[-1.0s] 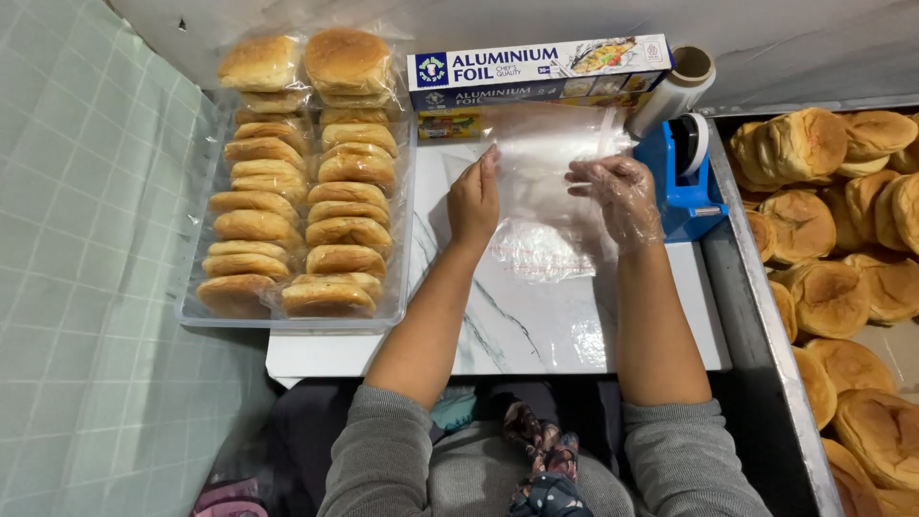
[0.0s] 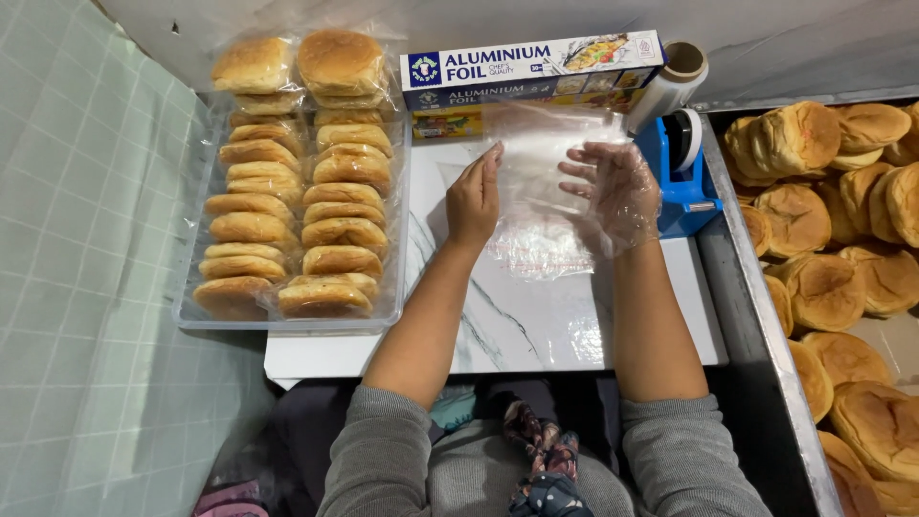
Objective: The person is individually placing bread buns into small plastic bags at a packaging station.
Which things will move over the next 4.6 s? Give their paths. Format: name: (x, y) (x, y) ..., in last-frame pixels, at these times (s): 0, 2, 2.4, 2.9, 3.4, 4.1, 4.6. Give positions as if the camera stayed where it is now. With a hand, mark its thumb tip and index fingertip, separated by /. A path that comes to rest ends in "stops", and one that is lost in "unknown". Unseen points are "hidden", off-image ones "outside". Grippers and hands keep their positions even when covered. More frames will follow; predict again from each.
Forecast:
round golden bread bun: (880, 428) (880, 428) (880, 428) (891, 430) (756, 323) (560, 167) (535, 181)
small clear plastic bag: (551, 164) (554, 167) (559, 164) (552, 160) (546, 158) (537, 182) (544, 183)
left hand: (489, 163)/(502, 148) (490, 176)/(504, 158) (491, 174)/(507, 159) (488, 170)/(503, 154) (479, 168)/(499, 154) (501, 171)/(509, 163) (532, 207)/(514, 167)
right hand: (627, 145)/(589, 145) outside (872, 387)/(860, 364) (879, 425)/(889, 404) unknown

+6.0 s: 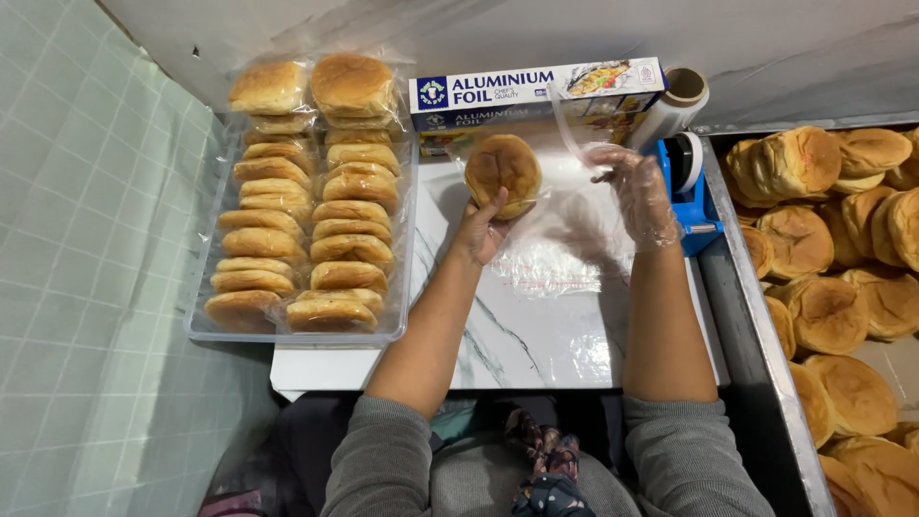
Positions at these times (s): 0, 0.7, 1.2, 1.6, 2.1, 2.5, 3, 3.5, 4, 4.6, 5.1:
round golden bread bun: (503, 175) (494, 178) (527, 185) (548, 217) (536, 214) (535, 209) (536, 199) (528, 188) stops
small clear plastic bag: (520, 164) (512, 159) (541, 166) (549, 199) (538, 201) (536, 199) (537, 191) (533, 185) (537, 191) (535, 192) (530, 193)
left hand: (510, 188)/(503, 175) (511, 193)/(498, 177) (512, 196)/(522, 176) (514, 193)/(518, 169) (494, 174)/(509, 173) (489, 169)/(512, 173) (490, 170)/(497, 169) (495, 176)/(496, 190) (504, 196)/(496, 214) (504, 205)/(490, 209) (507, 198)/(493, 208)
right hand: (637, 158)/(588, 159) (537, 199)/(541, 157) (559, 171)/(561, 160) (566, 189)/(566, 171) (570, 174)/(574, 168) (582, 179)/(586, 168) (589, 164)/(587, 165) (578, 162)/(584, 178) (579, 194)/(580, 199) (590, 182)/(600, 174) (532, 223)/(529, 187)

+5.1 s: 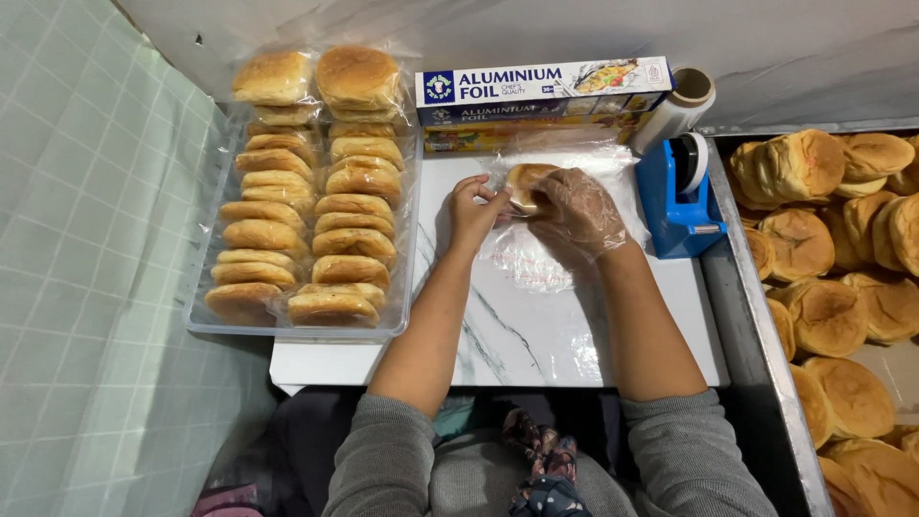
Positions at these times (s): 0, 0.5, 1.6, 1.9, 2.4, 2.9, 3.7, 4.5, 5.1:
round golden bread bun: (534, 190) (557, 161) (488, 174) (492, 176) (526, 201) (542, 220) (523, 190) (229, 129) (215, 108)
small clear plastic bag: (534, 190) (557, 161) (488, 169) (492, 171) (529, 197) (546, 214) (523, 186) (232, 129) (217, 108)
left hand: (512, 194)/(497, 204) (515, 184)/(496, 161) (473, 167)/(485, 161) (477, 168)/(486, 161) (521, 184)/(521, 177) (544, 224)/(541, 184) (525, 182)/(517, 174) (194, 122)/(217, 112) (192, 102)/(199, 102)
right hand: (536, 220)/(534, 184) (567, 181)/(575, 163) (557, 181)/(553, 179) (530, 205)/(535, 177) (594, 163)/(590, 153) (576, 167)/(576, 172) (584, 191)/(588, 177) (562, 200)/(585, 178) (562, 199)/(586, 177)

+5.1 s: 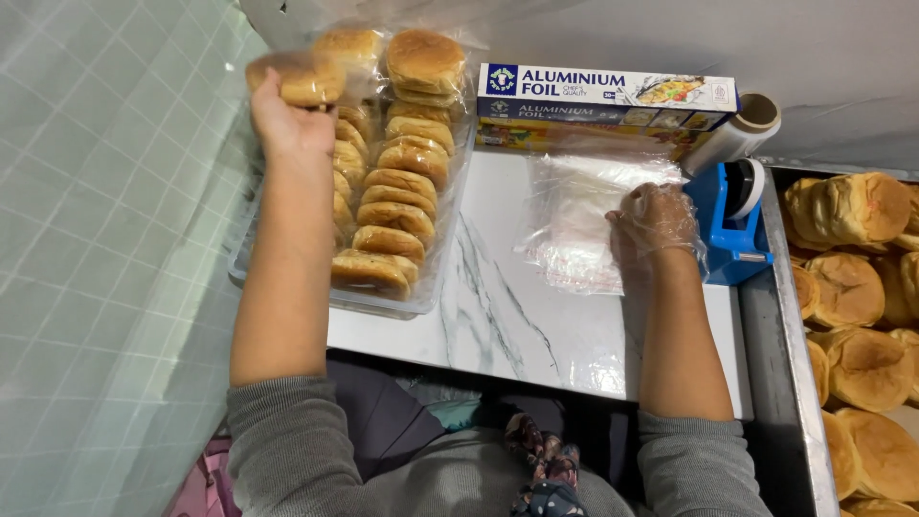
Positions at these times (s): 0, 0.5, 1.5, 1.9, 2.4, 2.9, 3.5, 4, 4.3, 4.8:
round golden bread bun: (296, 79) (330, 35) stops
small clear plastic bag: (297, 79) (330, 35) stops
left hand: (276, 70)/(280, 72) (315, 14)/(318, 28) outside/(291, 42) (258, 11)/(295, 43) (304, 33)/(324, 30) (608, 247)/(616, 218) (585, 266)/(591, 218) (588, 272)/(592, 222) (585, 289)/(595, 227) (583, 276)/(595, 219)
right hand: (608, 216)/(636, 198) (609, 217)/(633, 198) (608, 218)/(634, 199) (606, 218)/(633, 198) (606, 217)/(631, 199) (617, 220)/(630, 200) (608, 238)/(614, 205) (597, 244)/(607, 211) (600, 263)/(601, 221) (611, 231)/(612, 229)

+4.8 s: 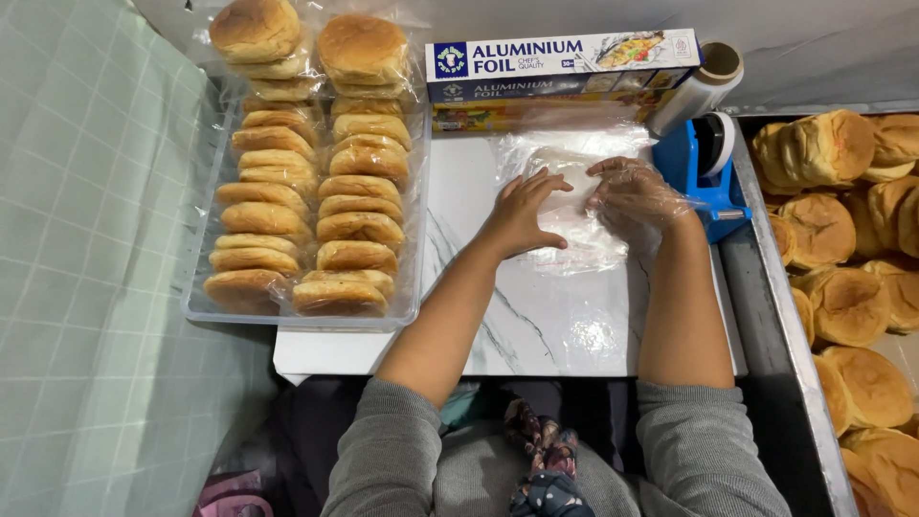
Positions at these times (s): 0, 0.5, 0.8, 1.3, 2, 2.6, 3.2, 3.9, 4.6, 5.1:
small clear plastic bag: (574, 192) (575, 189) (581, 182) (564, 132) (579, 186) (556, 172) (567, 153) (567, 159) (567, 163) (583, 190)
left hand: (568, 252)/(571, 191) (531, 219)/(562, 177) (549, 189)/(553, 185) (485, 155)/(490, 148) (570, 220)/(567, 197) (524, 188)/(514, 154) (533, 166)/(504, 139) (528, 167)/(515, 174) (540, 178)/(527, 174) (553, 182)/(540, 165)
right hand: (589, 201)/(590, 199) (591, 184)/(587, 190) (613, 154)/(599, 161) (668, 118)/(642, 129) (589, 169)/(581, 154) (583, 181)/(583, 171) (619, 153)/(607, 148) (614, 152)/(597, 157) (613, 151)/(595, 162) (615, 201)/(564, 173)

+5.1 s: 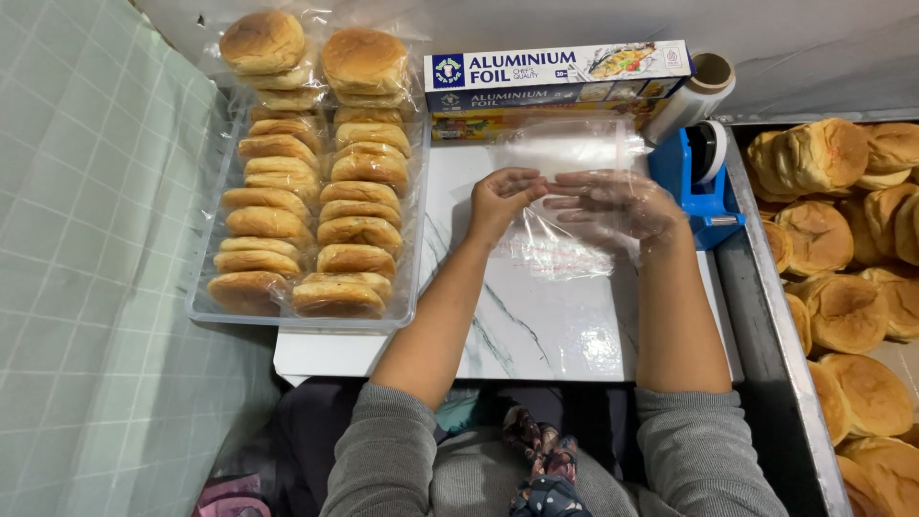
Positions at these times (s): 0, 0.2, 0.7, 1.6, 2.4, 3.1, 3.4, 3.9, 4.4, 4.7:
small clear plastic bag: (574, 194) (582, 201) (589, 190) (603, 174) (614, 163) (618, 169) (614, 174) (605, 182) (582, 206) (575, 219)
left hand: (549, 188)/(537, 172) (555, 207)/(547, 174) (554, 213)/(550, 170) (563, 223)/(564, 185) (558, 208)/(557, 186) (541, 183)/(545, 167) (543, 186)/(540, 159) (552, 202)/(544, 160) (523, 174)/(540, 163) (530, 181)/(549, 170)
right hand: (608, 206)/(560, 179) (581, 199)/(551, 177) (593, 190)/(577, 156) (599, 178)/(591, 118) (635, 158)/(622, 102) (617, 165)/(578, 126) (615, 161)/(568, 130) (633, 149)/(544, 154) (587, 159)/(519, 183) (564, 176)/(531, 185)

